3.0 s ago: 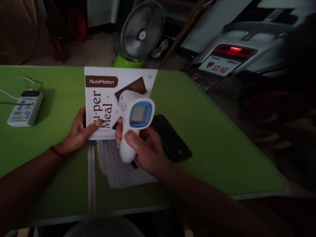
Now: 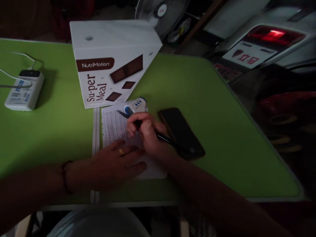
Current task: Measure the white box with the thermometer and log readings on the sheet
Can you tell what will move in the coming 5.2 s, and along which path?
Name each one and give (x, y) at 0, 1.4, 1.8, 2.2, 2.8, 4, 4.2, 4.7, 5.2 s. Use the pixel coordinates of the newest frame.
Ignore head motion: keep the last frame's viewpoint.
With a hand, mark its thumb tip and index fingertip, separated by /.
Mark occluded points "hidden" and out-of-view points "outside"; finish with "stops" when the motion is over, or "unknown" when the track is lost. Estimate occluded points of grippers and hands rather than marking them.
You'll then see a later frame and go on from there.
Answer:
left hand: (132, 172)/(141, 167) (128, 179)/(141, 164) stops

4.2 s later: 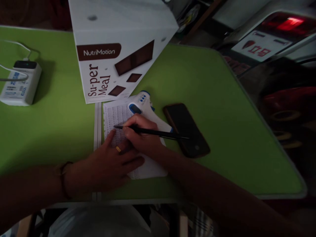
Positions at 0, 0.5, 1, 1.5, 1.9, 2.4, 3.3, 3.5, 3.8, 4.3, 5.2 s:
black pen: (150, 132) (151, 132) (152, 132) (153, 132) (154, 131) (158, 131) (153, 132) (154, 131) (153, 132) (152, 133) (156, 131)

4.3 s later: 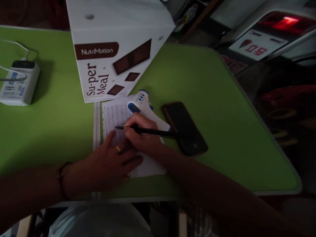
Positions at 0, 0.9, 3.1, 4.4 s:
white NutriMotion box: (114, 50) (114, 50) (109, 57) (139, 85)
white and blue infrared thermometer: (145, 109) (145, 109) (169, 85) (178, 119)
black pen: (150, 132) (154, 130) (127, 148) (127, 148)
left hand: (128, 176)/(141, 159) (128, 177)/(141, 159) (98, 89)/(82, 77) (118, 108)/(107, 97)
right hand: (125, 128)/(128, 131) (126, 128)/(129, 130) (148, 108)/(158, 97) (153, 134)/(143, 135)

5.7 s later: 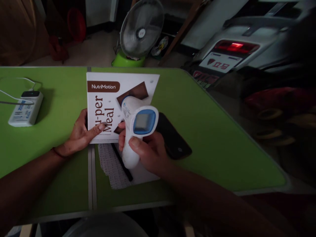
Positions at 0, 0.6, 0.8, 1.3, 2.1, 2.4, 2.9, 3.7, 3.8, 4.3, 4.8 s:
white NutriMotion box: (118, 105) (94, 88) (99, 89) (101, 84) stops
white and blue infrared thermometer: (136, 126) (131, 123) (129, 124) (127, 120) stops
black pen: (121, 161) (121, 161) (121, 161) (121, 161) (136, 141) (139, 142) (141, 137) (139, 134) stops
left hand: (107, 124)/(99, 113) (92, 110)/(78, 97) (94, 110)/(82, 97) (90, 110)/(72, 94) (129, 177)/(139, 175) (125, 187)/(136, 170) (124, 185)/(134, 172) stops
right hand: (126, 136)/(125, 141) (123, 127)/(131, 131) (123, 129)/(132, 131) (112, 144)/(115, 138) (127, 133)/(119, 129) (117, 136)/(112, 134) (119, 135)/(119, 133) (119, 134)/(120, 136) stops

